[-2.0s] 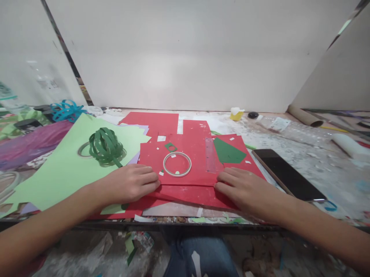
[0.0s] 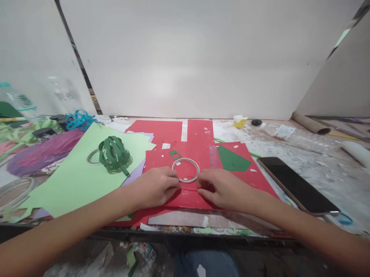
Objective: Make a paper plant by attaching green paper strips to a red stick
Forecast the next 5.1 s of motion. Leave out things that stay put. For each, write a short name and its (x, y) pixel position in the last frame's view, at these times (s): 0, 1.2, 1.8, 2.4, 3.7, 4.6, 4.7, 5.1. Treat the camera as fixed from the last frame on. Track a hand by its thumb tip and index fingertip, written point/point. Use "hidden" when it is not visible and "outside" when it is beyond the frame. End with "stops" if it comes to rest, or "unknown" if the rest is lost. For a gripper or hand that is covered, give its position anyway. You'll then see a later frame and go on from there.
left hand: (176, 186)/(177, 192) (163, 184)/(163, 189) (154, 180)/(162, 185) (174, 187)/(176, 187) (180, 183)/(181, 187) (171, 184)/(178, 189) (171, 183)/(177, 189) (172, 187)/(177, 190)
right hand: (203, 189)/(205, 193) (210, 192)/(207, 195) (209, 192)/(206, 194) (211, 196)/(205, 196) (210, 189)/(206, 195) (214, 195)/(210, 198) (213, 195)/(210, 199) (211, 196)/(209, 199)

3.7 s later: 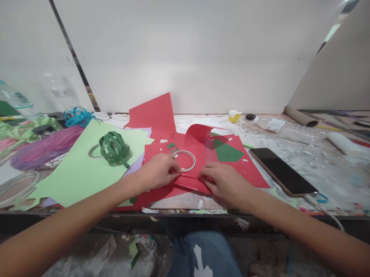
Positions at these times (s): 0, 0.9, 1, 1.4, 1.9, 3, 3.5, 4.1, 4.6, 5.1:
left hand: (177, 173)/(178, 177) (169, 174)/(175, 179) (168, 173)/(174, 179) (170, 177)/(174, 180) (169, 174)/(174, 178) (175, 177)/(174, 183) (174, 176)/(175, 182) (176, 176)/(178, 180) stops

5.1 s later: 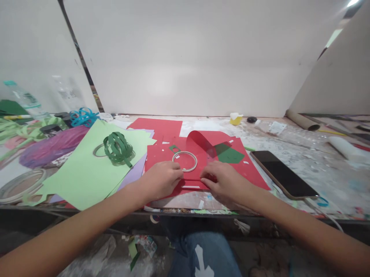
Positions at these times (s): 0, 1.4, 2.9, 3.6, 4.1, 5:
rolled red paper stick: (191, 183) (189, 181) (192, 183) (193, 185) (197, 173) (180, 123)
left hand: (179, 177)/(179, 183) (176, 178)/(179, 181) (180, 177)/(184, 183) (181, 181)/(187, 184) (190, 174)/(188, 178) (185, 124)/(185, 127)
right hand: (204, 178)/(204, 184) (203, 177)/(205, 184) (204, 180)/(204, 186) (203, 182)/(205, 187) (212, 169)/(207, 173) (183, 143)/(187, 151)

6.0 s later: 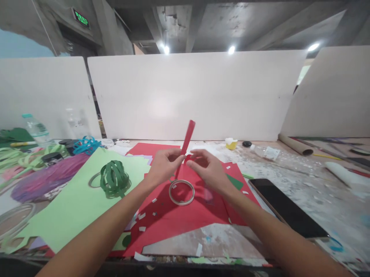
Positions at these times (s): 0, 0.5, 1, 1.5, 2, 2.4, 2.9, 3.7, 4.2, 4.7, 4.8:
rolled red paper stick: (184, 149) (190, 161) (187, 157) (187, 160) (192, 176) (193, 179) (190, 176) (191, 162) (185, 169) (182, 182) (187, 189)
thin white tape roll: (182, 192) (182, 192) (182, 192) (182, 192) (182, 192) (182, 192) (182, 192) (182, 192) (182, 192) (193, 171) (193, 171)
left hand: (187, 158)/(188, 158) (184, 168)/(188, 168) (174, 162)/(180, 161) (188, 168)/(188, 169) (197, 172)/(198, 172) (197, 173)/(197, 173) (194, 176)/(192, 178) (182, 170)/(187, 161) (173, 171)/(171, 175) (175, 183)/(177, 188) (178, 188)/(179, 194)
right hand: (187, 162)/(189, 157) (200, 153)/(202, 159) (199, 152)/(203, 165) (193, 159)/(195, 160) (191, 165)/(195, 170) (191, 167)/(195, 172) (192, 169)/(195, 173) (188, 168)/(191, 173) (198, 177)/(198, 165) (203, 168)/(200, 168) (201, 160)/(200, 162)

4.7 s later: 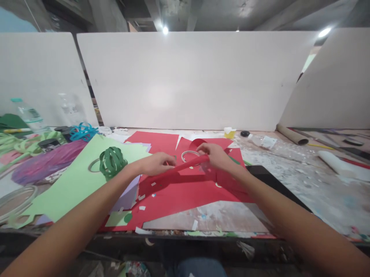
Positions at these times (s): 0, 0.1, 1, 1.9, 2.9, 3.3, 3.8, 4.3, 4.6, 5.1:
rolled red paper stick: (180, 168) (185, 173) (182, 178) (180, 180) (181, 179) (181, 179) (177, 180) stops
left hand: (173, 168)/(175, 173) (176, 173)/(177, 178) (170, 175)/(173, 179) (166, 176)/(168, 181) (177, 171)/(174, 177) (178, 171)/(176, 177) (163, 174)/(163, 178) (155, 171)/(157, 175) (156, 170)/(155, 175) (152, 170)/(150, 178)
right hand: (201, 155)/(198, 155) (199, 147)/(198, 149) (192, 175)/(195, 178) (194, 174)/(196, 178) (188, 172)/(189, 178) (187, 173)/(187, 179) (193, 174)/(197, 180) (199, 173)/(200, 176) (201, 172)/(202, 177) (204, 177)/(203, 182)

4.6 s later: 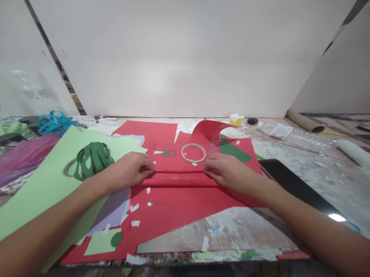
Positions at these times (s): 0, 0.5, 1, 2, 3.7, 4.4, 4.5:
left hand: (151, 170)/(151, 177) (147, 170)/(145, 179) (148, 173)/(146, 183) (151, 170)/(149, 175) (149, 170)/(149, 179) (153, 172)/(153, 174) (152, 172)/(152, 176)
right hand: (208, 171)/(209, 176) (210, 176)/(210, 182) (211, 175)/(213, 182) (207, 170)/(209, 178) (206, 173)/(208, 182) (204, 173)/(204, 179) (204, 173)/(205, 180)

